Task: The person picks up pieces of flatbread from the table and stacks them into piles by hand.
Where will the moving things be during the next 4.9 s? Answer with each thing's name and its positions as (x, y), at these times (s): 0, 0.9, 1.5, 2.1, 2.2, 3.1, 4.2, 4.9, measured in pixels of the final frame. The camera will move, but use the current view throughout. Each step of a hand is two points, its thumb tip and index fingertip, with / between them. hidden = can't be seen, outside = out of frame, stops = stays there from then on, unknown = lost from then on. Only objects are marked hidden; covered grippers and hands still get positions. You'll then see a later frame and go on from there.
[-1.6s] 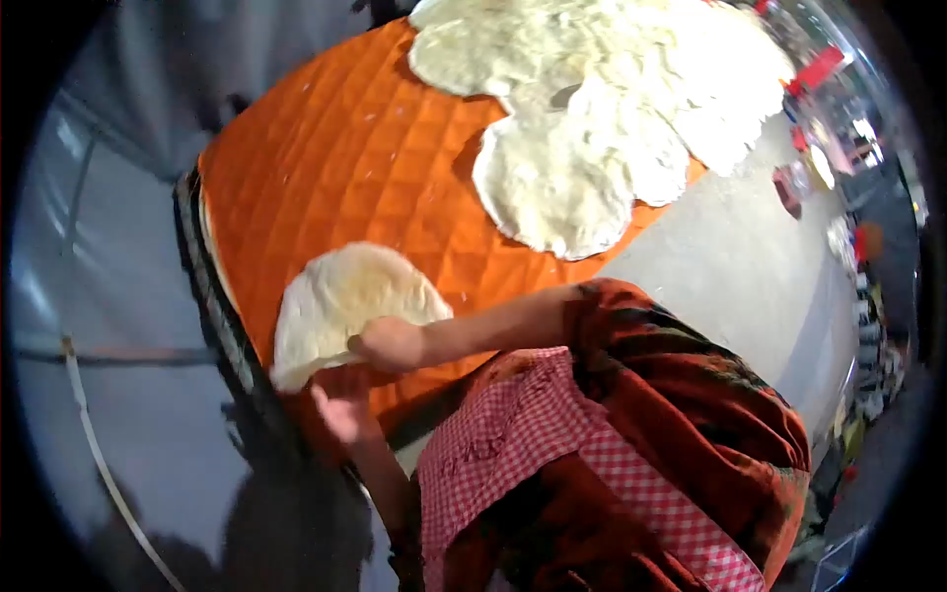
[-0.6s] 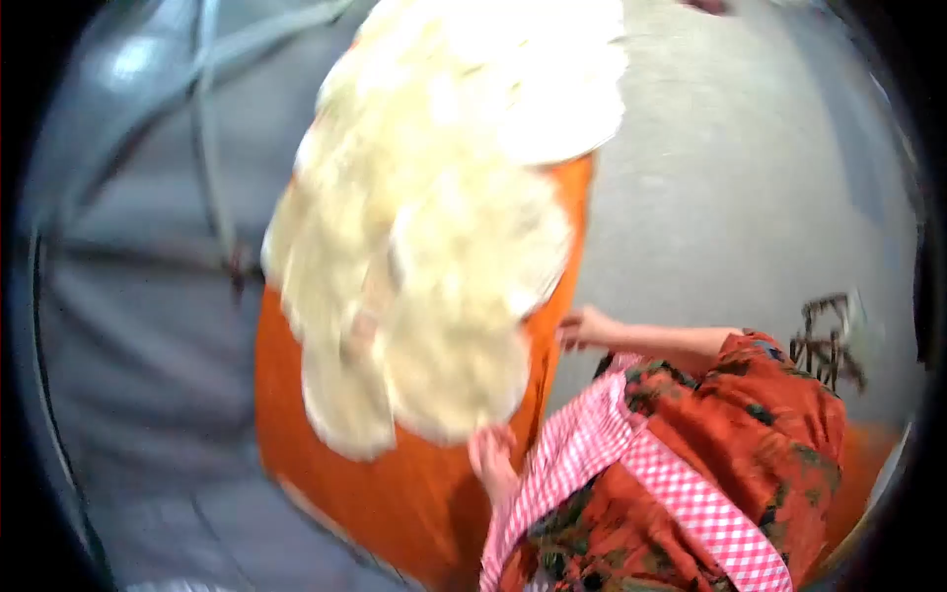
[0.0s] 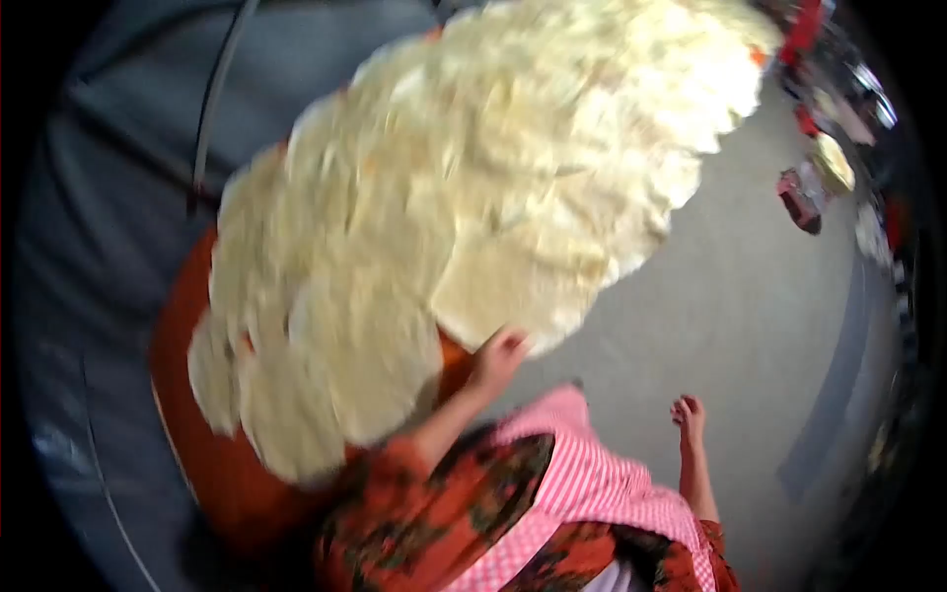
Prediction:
stack of round flatbreads: hidden hidden (725, 11) (725, 11) (725, 11) (727, 11) (736, 12) outside
left hand: (525, 346)/(524, 342) (785, 234)/(782, 235) (793, 130)/(793, 130) (791, 74)/(790, 76) (785, 64)/(785, 66) (764, 42)/(759, 44) (761, 11)/(759, 11) (722, 10)/(720, 12)
right hand: (681, 398)/(679, 396) (767, 389)/(764, 389) (820, 264)/(817, 269) (809, 134)/(810, 135) (802, 98)/(801, 99) (750, 28)/(744, 23) outside (718, 7)/(714, 5)

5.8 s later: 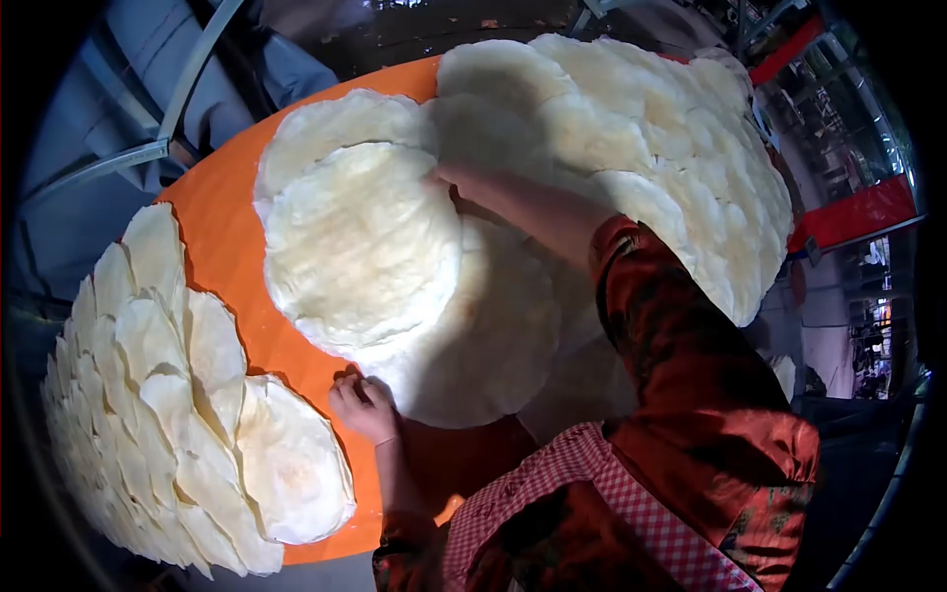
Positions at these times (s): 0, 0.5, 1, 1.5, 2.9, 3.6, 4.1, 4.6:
stack of round flatbreads: (363, 244) (334, 162) (326, 180) (472, 330) (494, 196) (578, 222) (578, 273) (708, 386)
left hand: (363, 386)/(354, 380) (365, 381)/(355, 377) (364, 381)/(354, 377) (395, 435)/(389, 429) (418, 433)/(411, 431) (421, 434)/(406, 431) (415, 435)/(400, 431) (432, 451)/(426, 448)
right hand: (425, 183)/(423, 188) (391, 105)/(393, 103) (354, 126)/(351, 113) (540, 255)/(536, 231) (539, 154)/(535, 132) (619, 182)/(613, 182) (615, 223)/(608, 208) (714, 308)/(710, 292)

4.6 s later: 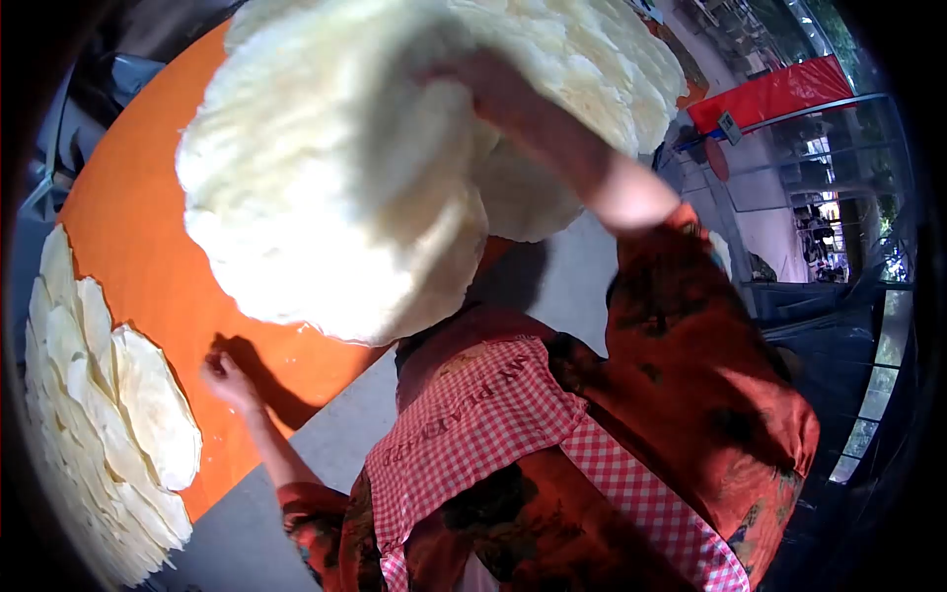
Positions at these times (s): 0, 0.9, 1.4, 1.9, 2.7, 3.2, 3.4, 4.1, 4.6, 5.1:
stack of round flatbreads: (326, 166) (398, 219) (395, 186) (382, 186) (399, 170) (402, 163) (399, 172) (396, 174) (386, 179) (381, 197)
left hand: (225, 356)/(222, 355) (379, 342)/(387, 318) (364, 305)/(360, 286) (364, 288)/(349, 283) (393, 251)/(396, 246) (371, 215)/(380, 208) (376, 198)/(385, 194) (385, 263)/(381, 256) (396, 266)/(393, 259) (345, 273)/(339, 268)
right hand: (428, 103)/(412, 86) (470, 187)/(463, 189) (484, 137)/(460, 118) (408, 250)/(391, 231) (396, 16)/(387, 18) (400, 31)/(392, 34) (413, 73)/(406, 72) outside (426, 233)/(398, 227) (426, 117)/(426, 111)

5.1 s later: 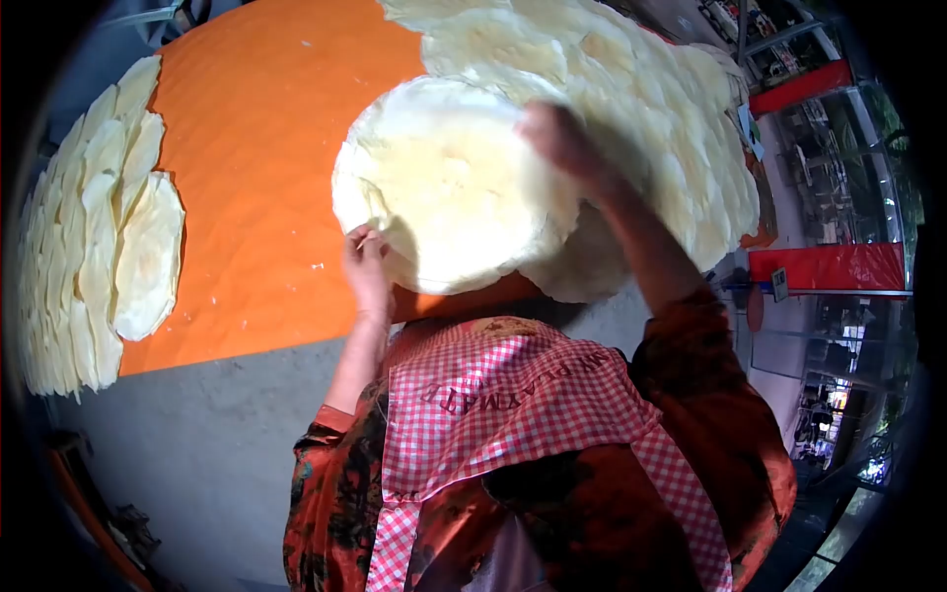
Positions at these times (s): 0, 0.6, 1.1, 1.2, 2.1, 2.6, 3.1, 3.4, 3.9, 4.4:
left hand: (381, 235)/(379, 229) (402, 242)/(392, 242) (408, 236)/(402, 237) (408, 235)/(403, 235) (387, 216)/(399, 218) (389, 217)/(394, 212) (405, 216)/(400, 208) (396, 220)/(388, 221) (403, 229)/(396, 230) (402, 228)/(402, 227)
right hand: (518, 137)/(520, 132) (471, 213)/(450, 199) (446, 234)/(439, 217) (438, 235)/(436, 218) (436, 224)/(433, 226) (428, 231)/(433, 224) (412, 217)/(412, 197) (492, 127)/(476, 112) (542, 38)/(512, 27) (423, 235)/(409, 206)

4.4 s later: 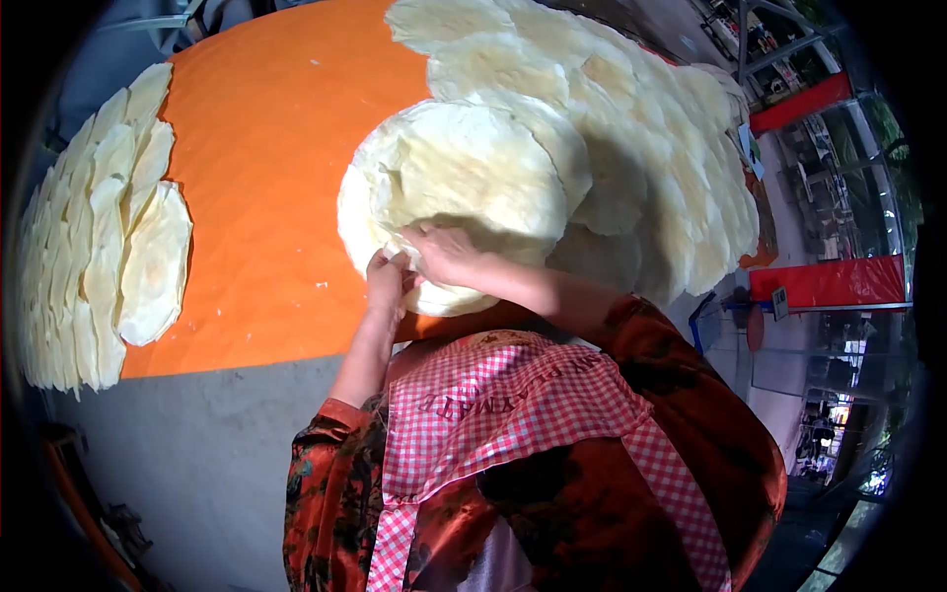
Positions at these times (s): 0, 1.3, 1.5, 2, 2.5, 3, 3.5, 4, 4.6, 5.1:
left hand: (404, 252)/(405, 250) (386, 263)/(371, 261) (388, 258)/(377, 257) (398, 260)/(400, 256) (426, 270)/(416, 249) (381, 257)/(363, 252) (380, 252)/(377, 257) (374, 261)/(364, 260) (402, 273)/(399, 266) (396, 279)/(392, 272)
right hand: (424, 259)/(411, 230) (448, 233)/(438, 219) (445, 238)/(436, 225) (426, 261)/(414, 235) (490, 139)/(487, 133) (491, 143)/(489, 146) (447, 247)/(437, 240) (441, 268)/(425, 248) (452, 240)/(452, 230) (455, 246)/(441, 240)

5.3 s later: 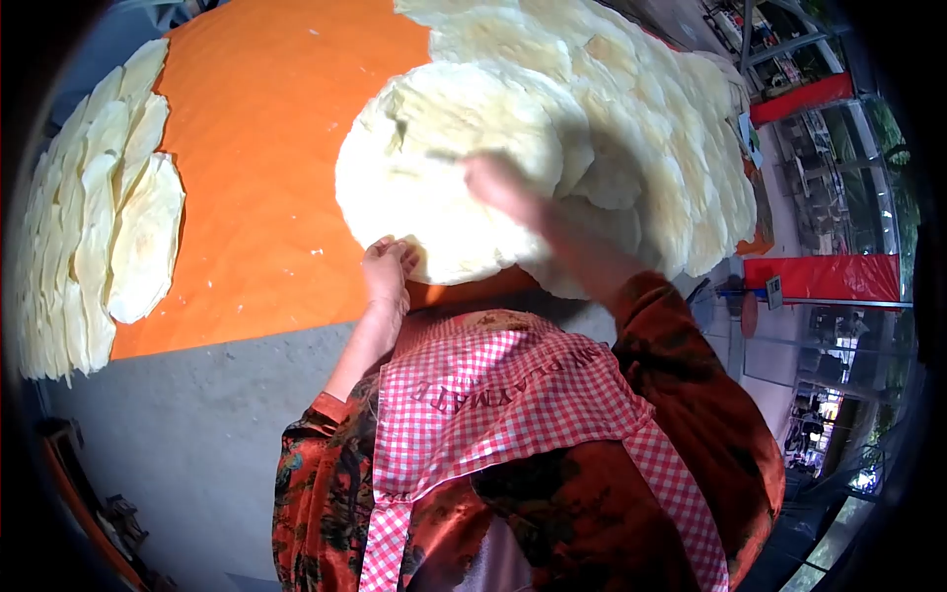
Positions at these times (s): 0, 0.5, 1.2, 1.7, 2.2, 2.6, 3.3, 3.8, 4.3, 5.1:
stack of round flatbreads: (448, 173) (446, 168) (442, 166) (443, 165) (450, 170) (456, 170) (455, 173) (451, 142) (461, 177) (459, 186)
left hand: (397, 243)/(394, 238) (407, 233)/(409, 234) (392, 223)/(386, 221) (394, 216)/(397, 217) (406, 236)/(389, 227) (417, 233)/(414, 234) (410, 208)/(414, 206) (370, 219)/(378, 204) (408, 232)/(382, 206) (400, 242)/(373, 213)
right hand: (473, 175)/(460, 173) (455, 207)/(441, 200) (444, 186)/(430, 175) (434, 227)/(429, 200) (494, 157)/(481, 151) (489, 216)/(474, 208) (516, 76)/(505, 67) (541, 89)/(525, 89) (522, 141)/(518, 139) (533, 145)/(525, 133)

